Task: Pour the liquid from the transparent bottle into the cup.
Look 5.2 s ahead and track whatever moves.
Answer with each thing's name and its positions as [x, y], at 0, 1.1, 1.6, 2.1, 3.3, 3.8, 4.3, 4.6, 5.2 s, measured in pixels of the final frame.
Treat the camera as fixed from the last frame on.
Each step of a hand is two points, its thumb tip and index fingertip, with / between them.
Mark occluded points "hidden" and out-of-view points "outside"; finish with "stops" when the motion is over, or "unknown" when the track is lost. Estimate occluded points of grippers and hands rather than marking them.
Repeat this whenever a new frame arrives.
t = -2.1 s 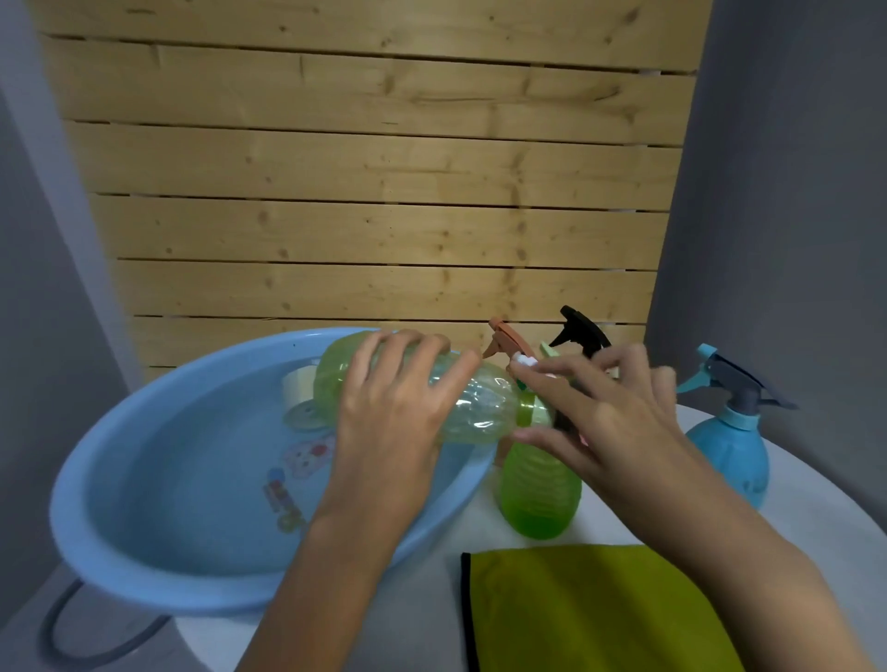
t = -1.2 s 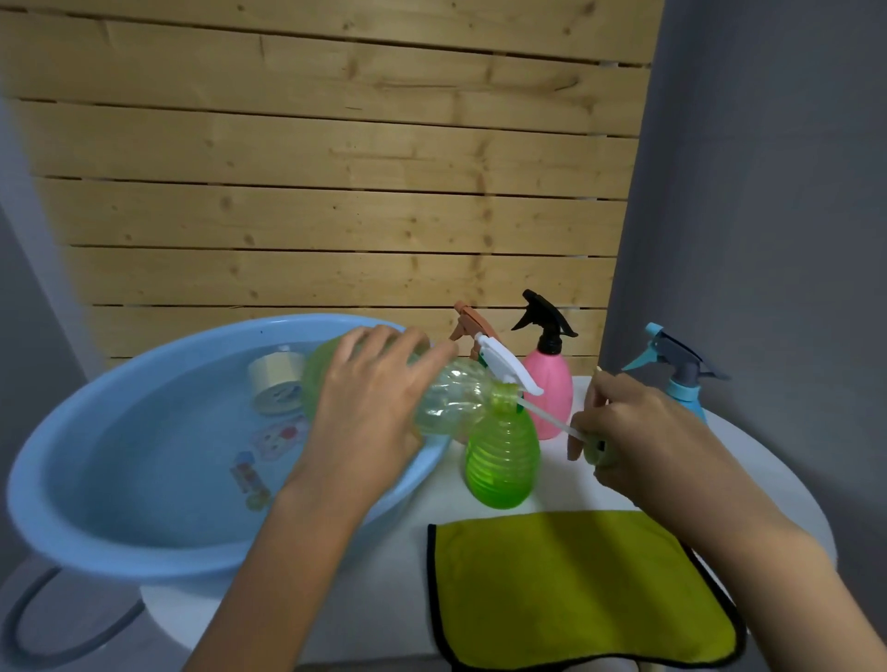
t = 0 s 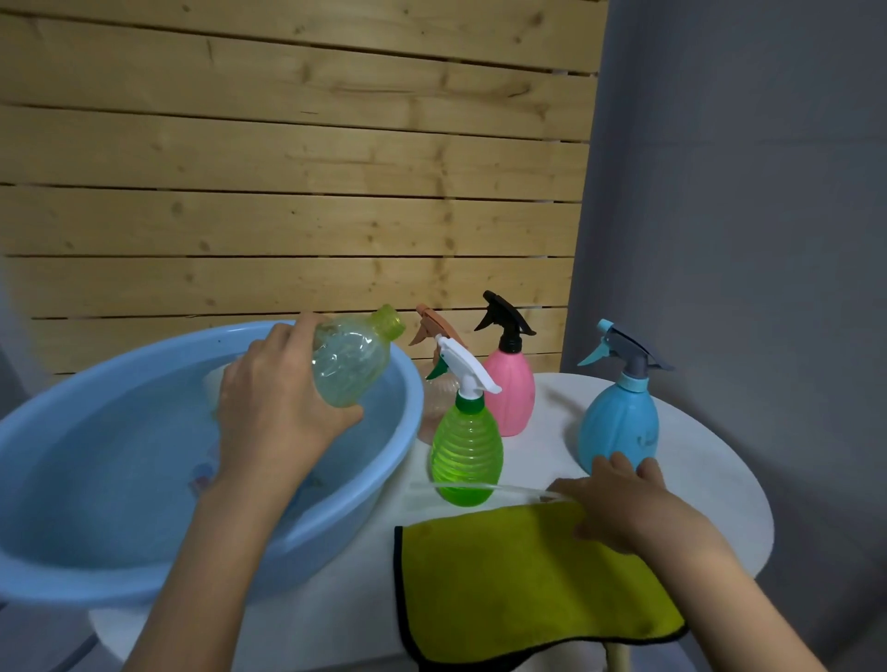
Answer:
transparent green bottle: [330, 369] [317, 360] [284, 367] [192, 360] [144, 382] [157, 390] [151, 393] [147, 395] [148, 415]
light green spray head with tube: [575, 499] [563, 528] [563, 528] [563, 528] hidden hidden hidden hidden hidden
cream mug with gold ring handle: [218, 388] [218, 388] [218, 388] [218, 388] [224, 385] [214, 386] [218, 398] [215, 396] [195, 365]
left hand: [355, 411]/[321, 329] [348, 399]/[306, 333] [324, 399]/[278, 329] [249, 356]/[170, 329] [176, 404]/[139, 346] [191, 409]/[148, 347] [198, 404]/[147, 354] [192, 404]/[131, 361] [187, 424]/[146, 381]
right hand: [564, 513]/[537, 477] [521, 376]/[523, 376] [358, 370]/[365, 350] [323, 425]/[302, 350] [286, 358]/[288, 367] [260, 382]/[248, 371] [250, 379]/[276, 394] [266, 371]/[281, 387] [260, 339]/[278, 347]

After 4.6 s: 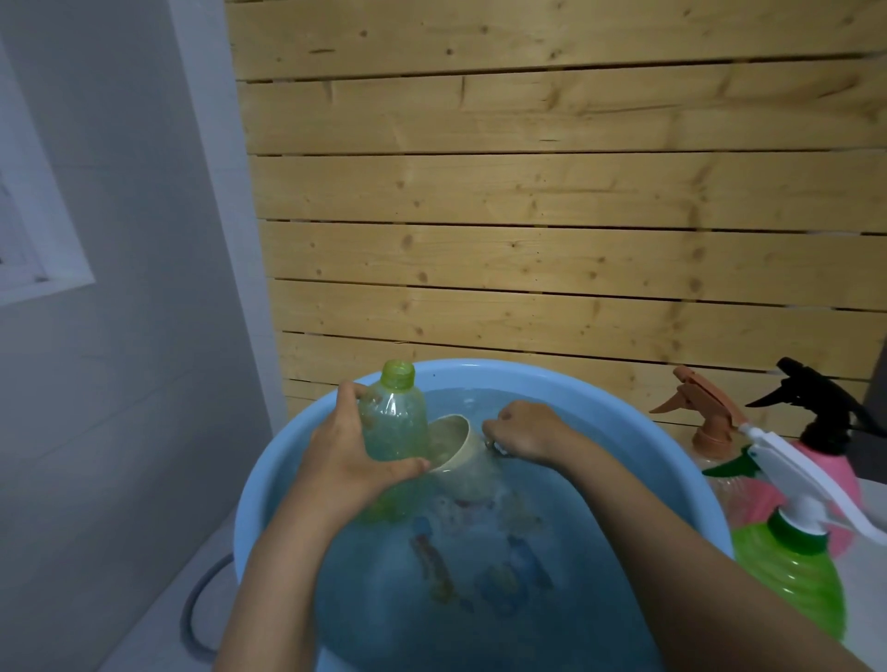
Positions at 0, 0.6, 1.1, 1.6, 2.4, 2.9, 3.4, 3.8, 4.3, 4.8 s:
transparent green bottle: [394, 441] [388, 460] [384, 461] [383, 466] [383, 466] [390, 466] [393, 465] [391, 467] stops
cream mug with gold ring handle: [462, 457] [452, 422] [460, 392] [460, 386] [466, 376] [464, 368] [464, 361] [462, 357] stops
left hand: [434, 458]/[382, 401] [424, 478]/[387, 420] [409, 492]/[385, 428] [410, 491]/[381, 427] [410, 492]/[379, 414] [422, 490]/[387, 417] [425, 487]/[391, 416] [425, 488]/[394, 426] [419, 495]/[394, 434] [414, 501]/[388, 435]
right hand: [487, 421]/[503, 444] [491, 388]/[509, 399] [505, 367]/[542, 374] [509, 356]/[546, 362] [512, 337]/[536, 360] [501, 323]/[534, 354] [497, 320]/[538, 352] [494, 321]/[533, 350] [493, 319]/[528, 346] [494, 318]/[527, 345]

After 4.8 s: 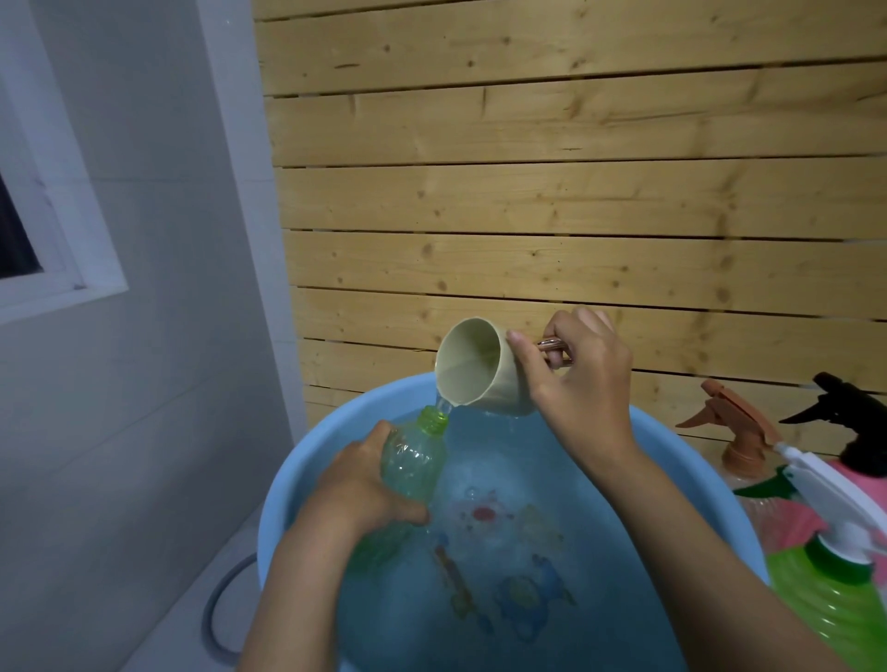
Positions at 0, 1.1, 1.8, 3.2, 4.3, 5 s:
transparent green bottle: [405, 481] [405, 483] [404, 482] [402, 489] [412, 498] [433, 489]
cream mug with gold ring handle: [486, 367] [479, 369] [479, 366] [476, 360] [495, 398] [522, 460]
left hand: [433, 513]/[407, 444] [433, 514]/[406, 443] [433, 511]/[407, 442] [434, 517]/[404, 432] [440, 528]/[401, 471] [474, 517]/[451, 437]
right hand: [516, 329]/[549, 357] [500, 335]/[532, 359] [496, 337]/[529, 360] [491, 338]/[522, 359] [506, 386]/[520, 406] [536, 429]/[566, 440]

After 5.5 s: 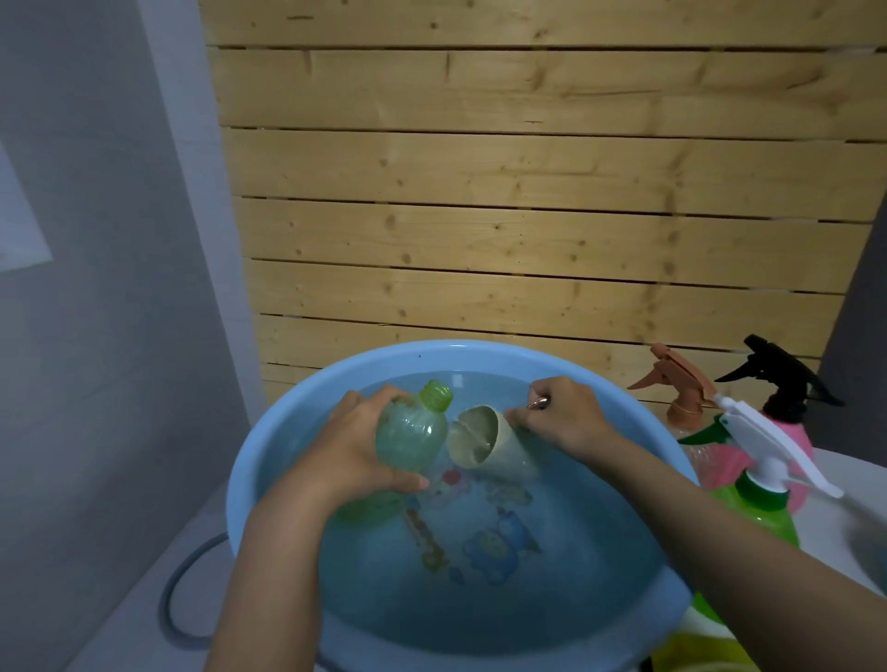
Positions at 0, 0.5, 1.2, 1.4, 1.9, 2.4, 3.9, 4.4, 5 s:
transparent green bottle: [402, 449] [385, 455] [454, 482] [470, 494] [462, 487] [459, 486] [478, 502] stops
cream mug with gold ring handle: [491, 443] [480, 421] [542, 430] [567, 427] [572, 436] [580, 432] [597, 430] [587, 429] [589, 427]
left hand: [431, 480]/[420, 400] [413, 479]/[391, 413] [505, 503]/[451, 428] [518, 515]/[466, 436] [483, 513]/[466, 427] [472, 517]/[464, 431] [519, 540]/[493, 455] [494, 539]/[478, 448] [506, 543]/[483, 453]
right hand: [510, 409]/[541, 416] [511, 372]/[561, 387] [595, 371]/[626, 420] [633, 369]/[646, 420] [632, 384]/[664, 446] [642, 380]/[687, 441] [633, 381]/[668, 425] [621, 384]/[655, 421] [617, 386]/[661, 423]

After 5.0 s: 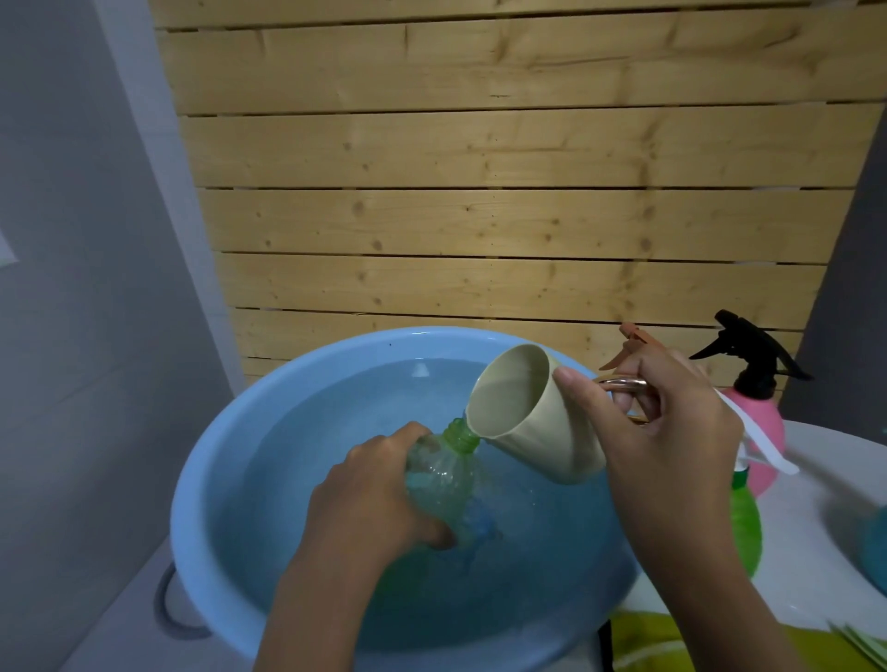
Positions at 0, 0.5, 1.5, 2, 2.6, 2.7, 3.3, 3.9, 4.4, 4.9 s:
cream mug with gold ring handle: [535, 413] [535, 414] [530, 406] [528, 404] [531, 400] [530, 399] [534, 395] [536, 392] [539, 391] [544, 389]
left hand: [461, 532]/[441, 442] [461, 534]/[430, 443] [450, 546]/[453, 449] [459, 542]/[455, 449] [458, 549]/[450, 449] [457, 548]/[449, 450] [449, 550]/[446, 454] [446, 550]/[446, 452] [451, 553]/[433, 463] [450, 551]/[436, 462]
right hand: [563, 370]/[606, 406] [558, 369]/[606, 405] [543, 372]/[600, 403] [541, 372]/[596, 401] [542, 373]/[593, 396] [541, 374]/[593, 398] [542, 379]/[590, 402] stops

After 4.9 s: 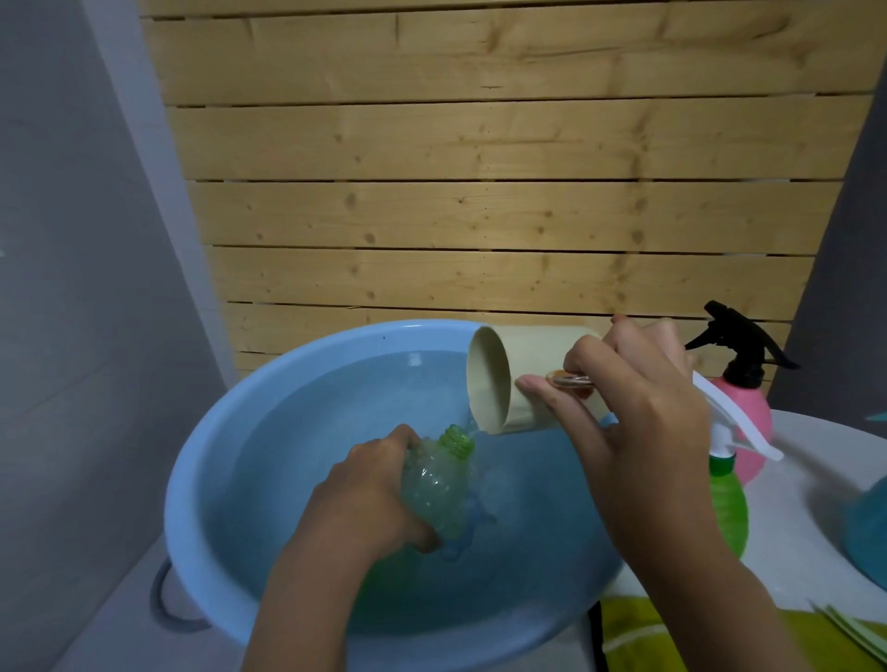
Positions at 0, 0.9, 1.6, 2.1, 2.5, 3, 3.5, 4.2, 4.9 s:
transparent green bottle: [425, 499] [409, 494] [402, 484] [395, 488] [395, 490] [398, 491] stops
cream mug with gold ring handle: [535, 378] [529, 388] [495, 449] [478, 434] [504, 408] [520, 374] [509, 397] [501, 401] [500, 396]
left hand: [443, 539]/[430, 452] [447, 516]/[401, 453] [438, 522]/[388, 445] [429, 521]/[397, 444] [427, 525]/[400, 446] [432, 531]/[408, 454] [435, 533]/[417, 447] [433, 534]/[423, 443] [436, 536]/[425, 443]
right hand: [531, 371]/[574, 393] [526, 379]/[554, 410] [503, 433]/[542, 448] [507, 416]/[547, 445] [550, 380]/[579, 428] [573, 361]/[585, 401] [553, 378]/[607, 425] [533, 390]/[586, 424] [535, 384]/[583, 422]

